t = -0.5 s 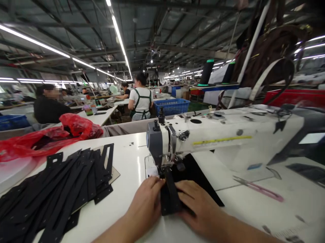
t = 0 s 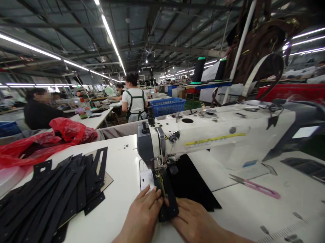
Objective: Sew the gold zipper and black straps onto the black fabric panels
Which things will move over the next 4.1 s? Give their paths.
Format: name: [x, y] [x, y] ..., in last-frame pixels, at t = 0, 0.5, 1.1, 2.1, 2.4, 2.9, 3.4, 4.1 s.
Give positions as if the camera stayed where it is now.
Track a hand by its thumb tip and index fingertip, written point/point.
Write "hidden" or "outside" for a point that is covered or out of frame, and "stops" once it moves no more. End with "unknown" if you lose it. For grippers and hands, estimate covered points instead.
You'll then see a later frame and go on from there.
black fabric panel with strap and gold zipper: [173, 189] [172, 181] [168, 176] [164, 176] [162, 175] [163, 175] [160, 176] [160, 175]
left hand: [160, 205]/[167, 201] [158, 193]/[163, 192] [154, 182]/[159, 180] [155, 181]/[159, 181] [155, 183]/[159, 182] [156, 181]/[159, 182] [156, 181]/[159, 182] [155, 177]/[157, 181]
right hand: [173, 219]/[165, 217] [169, 204]/[165, 207] [165, 189]/[160, 193] [168, 183]/[161, 187] [170, 182]/[163, 183] [171, 177]/[166, 180] [166, 178]/[161, 179] [166, 175]/[160, 179]

